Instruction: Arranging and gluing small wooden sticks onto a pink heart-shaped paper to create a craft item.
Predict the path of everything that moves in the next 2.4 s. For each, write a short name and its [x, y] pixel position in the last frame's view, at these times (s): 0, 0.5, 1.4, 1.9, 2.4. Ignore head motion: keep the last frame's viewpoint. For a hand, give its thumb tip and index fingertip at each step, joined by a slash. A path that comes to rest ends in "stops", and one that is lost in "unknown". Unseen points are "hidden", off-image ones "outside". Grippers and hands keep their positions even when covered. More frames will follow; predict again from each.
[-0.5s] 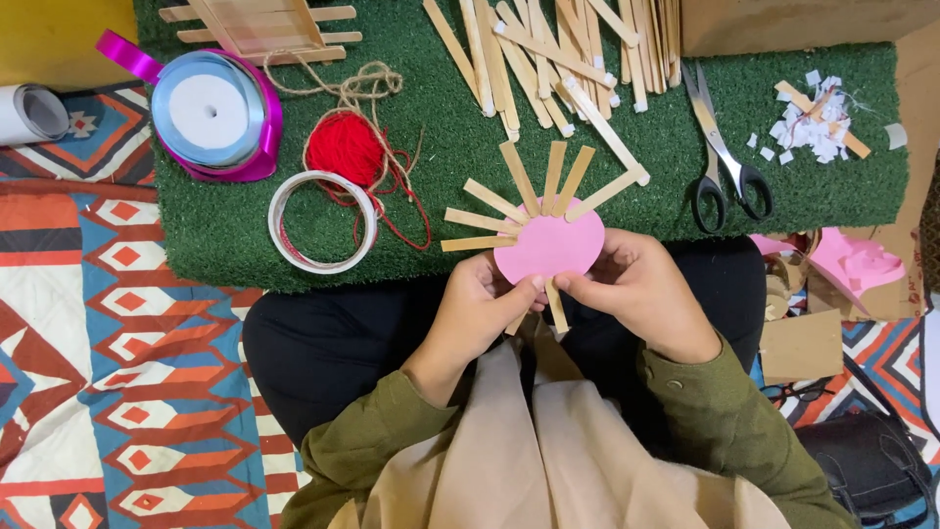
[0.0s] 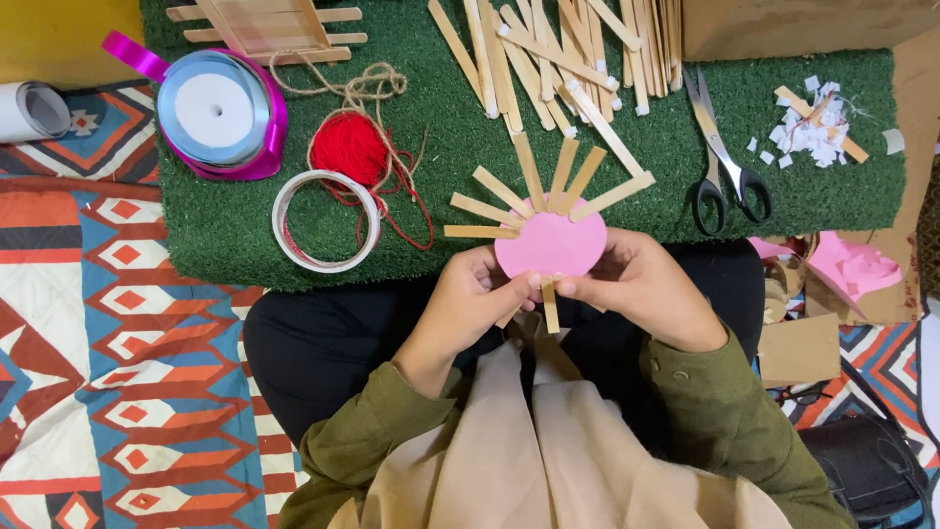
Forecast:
pink paper heart with wooden sticks: [551, 242] [545, 241] [510, 193] [480, 158] [458, 171]
left hand: [536, 276]/[532, 276] [534, 278]/[528, 276] [479, 216]/[483, 235] [452, 166]/[456, 196] [428, 193]/[426, 169]
right hand: [561, 288]/[564, 270] [543, 284]/[547, 262] [534, 218]/[534, 197] [515, 182]/[516, 157] [530, 195]/[539, 159]

